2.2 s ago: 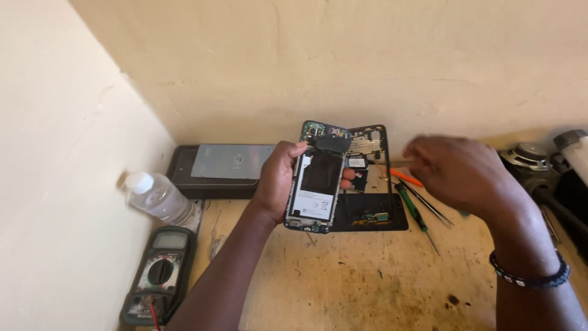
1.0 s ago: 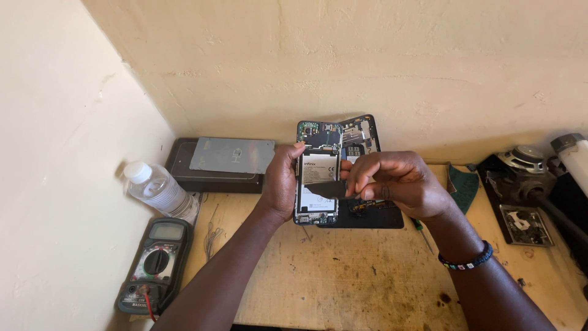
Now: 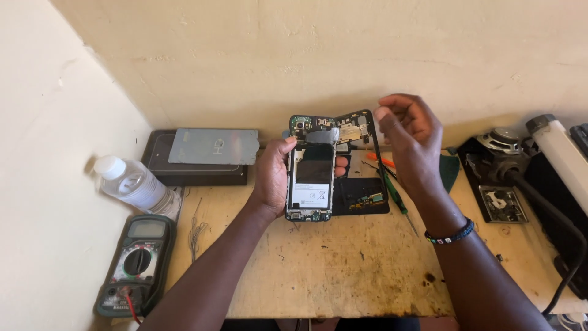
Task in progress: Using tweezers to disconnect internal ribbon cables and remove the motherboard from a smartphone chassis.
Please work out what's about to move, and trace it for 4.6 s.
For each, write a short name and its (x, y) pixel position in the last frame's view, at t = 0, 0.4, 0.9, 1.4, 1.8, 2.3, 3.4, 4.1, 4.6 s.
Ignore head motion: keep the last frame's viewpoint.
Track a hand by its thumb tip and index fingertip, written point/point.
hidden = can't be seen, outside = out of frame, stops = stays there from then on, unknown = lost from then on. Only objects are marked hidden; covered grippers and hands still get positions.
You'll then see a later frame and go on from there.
opened smartphone with exposed battery and motherboard: (311, 169) (303, 167) (275, 149) (274, 147) (273, 147) (274, 147) (273, 147) (275, 148) (302, 165)
black plastic phone midframe: (361, 161) (347, 174) (335, 199) (304, 226) (274, 227) (260, 237) stops
left hand: (295, 140)/(335, 142) (287, 138)/(327, 137) (254, 121)/(295, 113) (251, 120)/(288, 111) (252, 120)/(291, 110) (250, 120)/(291, 112) (249, 119)/(288, 111) (254, 120)/(292, 115) (290, 136)/(324, 134)
right hand: (382, 110)/(382, 105) (372, 123)/(369, 110) (353, 151)/(352, 135) (328, 182)/(322, 168) (307, 187)/(301, 173) (296, 204)/(281, 180) (293, 226)/(288, 223) (308, 185)/(307, 190) (348, 137)/(339, 131)

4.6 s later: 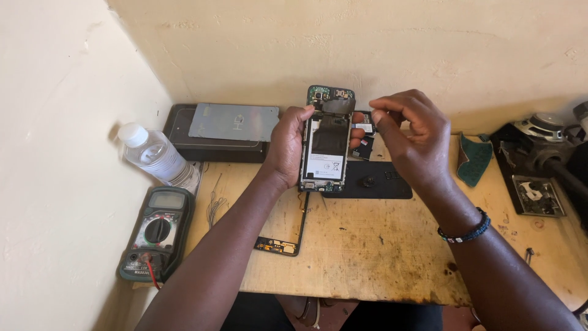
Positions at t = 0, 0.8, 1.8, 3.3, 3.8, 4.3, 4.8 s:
opened smartphone with exposed battery and motherboard: (327, 139) (330, 140) (328, 139) (334, 147) (337, 146) stops
left hand: (317, 108)/(352, 107) (317, 112)/(356, 109) (315, 105)/(330, 108) (344, 152)/(349, 120) (346, 151)/(346, 116) (346, 154)/(352, 119) (346, 157)/(357, 121)
right hand: (379, 110)/(370, 103) (369, 121)/(362, 113) (342, 159)/(342, 156) (364, 125)/(368, 94) (364, 122)/(377, 109) (360, 128)/(360, 125) (359, 132)/(362, 129)

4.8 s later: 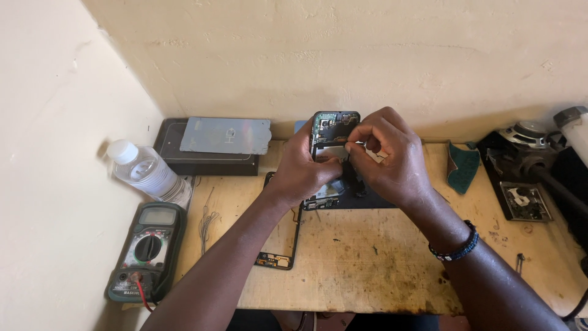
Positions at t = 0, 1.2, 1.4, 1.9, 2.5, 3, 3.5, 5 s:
left hand: (337, 168)/(346, 133) (339, 163)/(339, 126) (337, 162)/(337, 128) (335, 163)/(345, 127) (337, 166)/(348, 132) (335, 166)/(346, 131) (334, 160)/(336, 126) (337, 134)/(341, 124)
right hand: (349, 143)/(351, 140) (356, 136)/(355, 132) (355, 140)/(350, 135) (345, 142)/(345, 137) (349, 144)/(350, 143) (350, 142)/(351, 141) (346, 140)/(339, 129) (345, 144)/(338, 142)

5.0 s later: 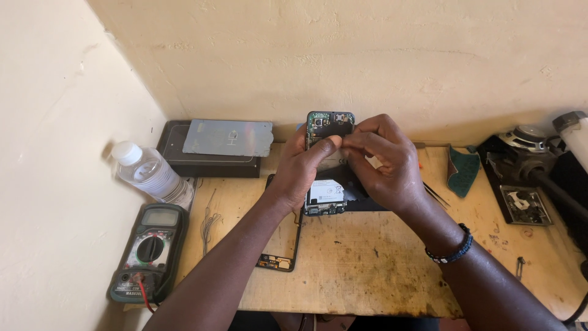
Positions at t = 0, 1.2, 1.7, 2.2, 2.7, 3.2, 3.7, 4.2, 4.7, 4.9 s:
black metal tweezers: (433, 193) (433, 193) (433, 193) (426, 183) (415, 121) (404, 120) (405, 122) (392, 122) (386, 122) (406, 108)
left hand: (339, 137)/(343, 127) (352, 156)/(351, 133) (353, 162)/(354, 133) (353, 159)/(351, 131) (346, 139)/(348, 133) (347, 142)/(344, 134) (347, 142)/(345, 130) (340, 140)/(343, 127) (344, 144)/(343, 129) (343, 144)/(342, 131)
right hand: (347, 146)/(339, 145) (390, 119)/(392, 112) (399, 157)/(405, 158) (416, 173)/(421, 177) (415, 133)/(416, 135) (400, 131)/(408, 124) (397, 132)/(403, 125) (394, 130)/(397, 120) (395, 127)/(391, 122) (414, 112)/(409, 106)

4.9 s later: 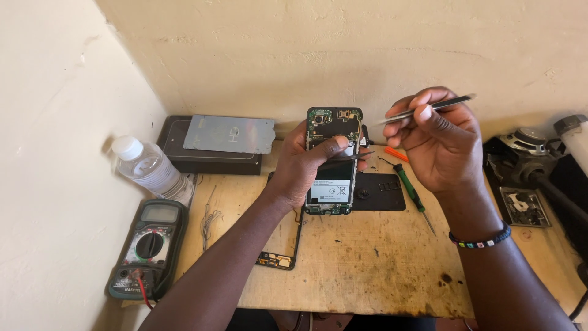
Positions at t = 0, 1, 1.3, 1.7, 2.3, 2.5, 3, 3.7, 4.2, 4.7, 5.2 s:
black metal tweezers: (425, 109) (420, 124) (421, 123) (422, 120) (418, 114) (419, 112) (421, 113) (422, 107) (428, 116) (422, 115) (432, 108)
left hand: (349, 144)/(347, 131) (350, 143)/(356, 133) (351, 143)/(358, 136) (351, 144)/(358, 137) (349, 143)/(360, 138) (347, 141)/(356, 134) (347, 148)/(358, 139) (348, 147)/(361, 134) (356, 152)/(359, 137) (357, 152)/(358, 139) (349, 162)/(358, 141)
right hand: (421, 113)/(415, 107) (392, 124)/(401, 117) (393, 126)/(401, 117) (391, 126)/(402, 117) (395, 122)/(404, 116) (394, 121)/(404, 114) (394, 122)/(406, 114) (397, 117)/(409, 108) (389, 129)/(411, 116) (386, 127)/(404, 116) (400, 125)/(412, 112)

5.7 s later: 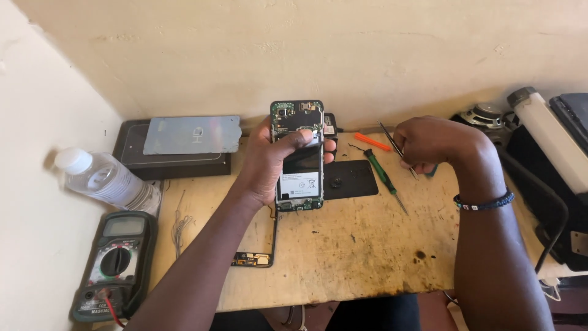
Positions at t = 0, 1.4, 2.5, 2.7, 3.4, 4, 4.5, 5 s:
opened smartphone with exposed battery and motherboard: (299, 155) (252, 127) (301, 158) (301, 159) (300, 158) (300, 158) (303, 161) (303, 163)
black metal tweezers: (398, 150) (383, 165) hidden hidden hidden hidden hidden hidden
thin metal pin: hidden (299, 207) (328, 116) (328, 117) (325, 115) (326, 115) (335, 115) hidden
left hand: (313, 136)/(314, 127) (258, 104)/(257, 89) (323, 140)/(317, 125) (324, 141)/(318, 125) (329, 139)/(317, 122) (326, 139)/(318, 122) (324, 142)/(317, 121) (327, 144)/(320, 123)
right hand: (410, 161)/(416, 157) (297, 206)/(300, 194) (337, 110)/(351, 107) (334, 110)/(347, 110) (337, 111)/(353, 111) (338, 110)/(354, 110) (346, 104)/(352, 104) (337, 109)/(337, 111)

